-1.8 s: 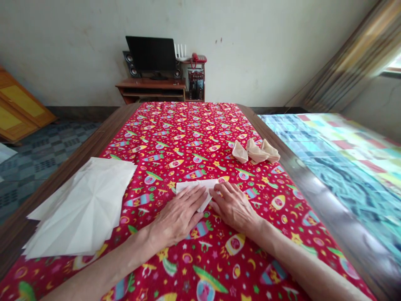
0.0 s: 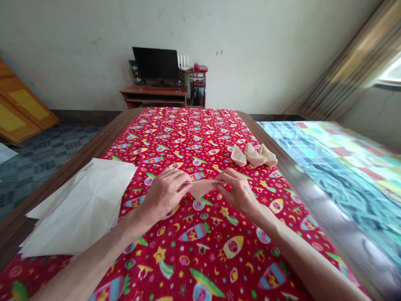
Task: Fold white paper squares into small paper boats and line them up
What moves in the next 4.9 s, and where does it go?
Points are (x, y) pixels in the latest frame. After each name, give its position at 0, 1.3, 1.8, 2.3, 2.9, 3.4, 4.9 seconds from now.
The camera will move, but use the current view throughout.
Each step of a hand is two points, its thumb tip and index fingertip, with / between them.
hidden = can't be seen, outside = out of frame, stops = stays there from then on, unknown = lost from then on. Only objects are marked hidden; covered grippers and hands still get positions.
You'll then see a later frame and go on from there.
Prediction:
white folded paper square (boat in progress): (200, 188) (199, 189) (199, 188) (199, 188) (199, 189) (197, 189) (185, 186)
left hand: (190, 182)/(189, 186) (182, 190)/(177, 196) (192, 203)/(208, 195) (195, 212)/(210, 196) (189, 210)/(197, 197) (184, 198)/(190, 190) (187, 190)/(188, 171)
right hand: (216, 183)/(216, 186) (215, 192)/(220, 198) (215, 192)/(221, 198) (217, 198)/(209, 188) (210, 206)/(205, 194) (210, 201)/(205, 198) (192, 192)/(193, 192)

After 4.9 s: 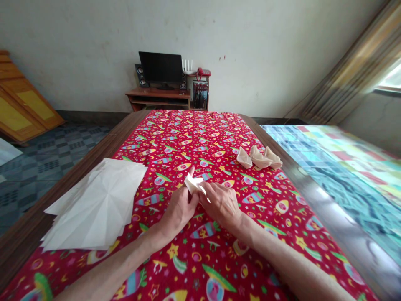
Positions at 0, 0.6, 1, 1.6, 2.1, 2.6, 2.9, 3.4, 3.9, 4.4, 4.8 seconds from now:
white folded paper square (boat in progress): (195, 186) (202, 194) (203, 199) stops
left hand: (197, 190)/(198, 172) (190, 191)/(201, 181) (194, 198)/(203, 187) (194, 199)/(203, 186) (197, 205)/(203, 202) (196, 205)/(202, 200) (196, 205)/(199, 205) (193, 197)/(191, 202) (195, 196)/(189, 200) (196, 195)/(189, 200) (193, 199)/(188, 202)
right hand: (202, 192)/(202, 192) (212, 191)/(205, 182) (213, 196)/(206, 190) (213, 197)/(206, 191) (214, 199)/(206, 188) (216, 201)/(207, 190) (214, 207)/(209, 207) (215, 196)/(217, 202) stops

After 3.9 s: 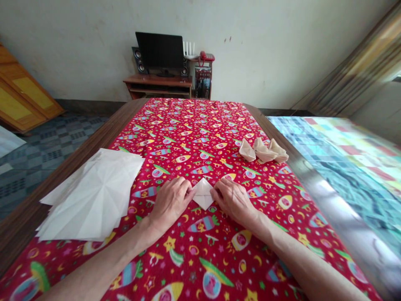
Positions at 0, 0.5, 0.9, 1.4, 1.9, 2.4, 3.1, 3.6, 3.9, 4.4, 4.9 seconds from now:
white folded paper square (boat in progress): (203, 193) (203, 193) (203, 193) (203, 193) (204, 193) (202, 192) (203, 193) (201, 193) (203, 192) (200, 179) (201, 192)
left hand: (194, 189)/(188, 193) (195, 188)/(187, 193) (192, 192)/(186, 195) (194, 189)/(188, 193) (197, 198)/(206, 193) (190, 202)/(206, 195) (187, 197)/(206, 185) (182, 192)/(191, 193) (195, 186)/(189, 193) (198, 181)/(200, 180) (195, 187)/(198, 175)
right hand: (213, 189)/(217, 194) (214, 189)/(217, 195) (213, 189)/(217, 195) (213, 188)/(217, 194) (213, 188)/(217, 194) (211, 204)/(201, 193) (209, 207)/(203, 194) (210, 204)/(205, 196) (209, 201)/(208, 201) (212, 184)/(209, 187) (211, 187)/(216, 196)

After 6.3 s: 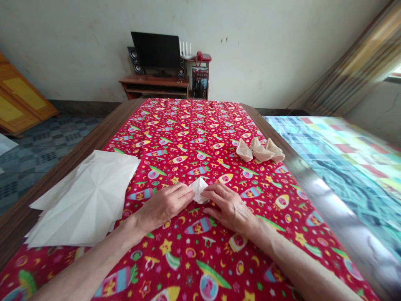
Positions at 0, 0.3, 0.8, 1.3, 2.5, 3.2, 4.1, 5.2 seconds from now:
left hand: (189, 200)/(197, 199) (190, 189)/(191, 192) (191, 186)/(185, 190) (189, 202)/(208, 189) (186, 202)/(192, 190) (193, 189)/(188, 189) (194, 190)/(194, 178) (192, 201)/(196, 204)
right hand: (205, 210)/(201, 197) (208, 193)/(206, 197) (208, 189)/(213, 194) (208, 188)/(213, 192) (214, 204)/(205, 194) (202, 195)/(206, 193) (202, 192)/(201, 193) (209, 202)/(205, 202)

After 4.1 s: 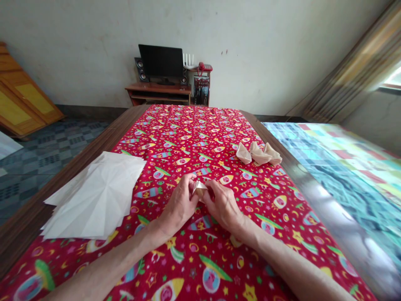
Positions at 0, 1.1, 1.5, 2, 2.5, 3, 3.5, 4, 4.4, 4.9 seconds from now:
white folded paper square (boat in progress): (199, 187) (203, 195) (202, 197) (202, 197) (204, 189) (199, 188) (202, 193) stops
left hand: (196, 190)/(197, 178) (194, 200)/(199, 203) (196, 195)/(194, 201) (195, 195)/(189, 198) (202, 201)/(193, 200) (192, 189)/(193, 191) (196, 195)/(197, 197) (197, 190)/(193, 191) (195, 190)/(189, 191) (200, 186)/(197, 188)
right hand: (204, 191)/(203, 192) (211, 201)/(207, 201) (209, 196)/(209, 199) (209, 196)/(213, 199) (212, 196)/(214, 201) (207, 197)/(209, 184) (211, 197)/(209, 201) (207, 190)/(210, 196) (210, 193)/(214, 197) (209, 194)/(211, 194)

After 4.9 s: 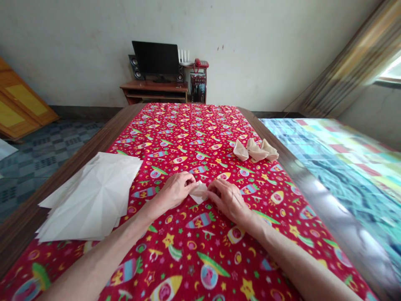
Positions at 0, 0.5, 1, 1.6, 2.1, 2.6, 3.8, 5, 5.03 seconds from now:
white folded paper square (boat in progress): (199, 193) (203, 191) (206, 174) (205, 182) (208, 183) (206, 184) (199, 183) (206, 202) (206, 202)
left hand: (198, 184)/(195, 186) (200, 181)/(201, 184) (186, 171)/(185, 173) (189, 182)/(200, 168) (207, 201)/(212, 185) (202, 200)/(207, 185) (198, 184)/(199, 187) (201, 195)/(205, 196) (203, 194)/(205, 196)
right hand: (206, 191)/(209, 192) (208, 183)/(208, 188) (224, 171)/(224, 178) (220, 179)/(222, 184) (221, 179)/(222, 183) (212, 194)/(207, 188) (210, 203)/(208, 207) (213, 195)/(215, 200) (213, 195)/(215, 201)

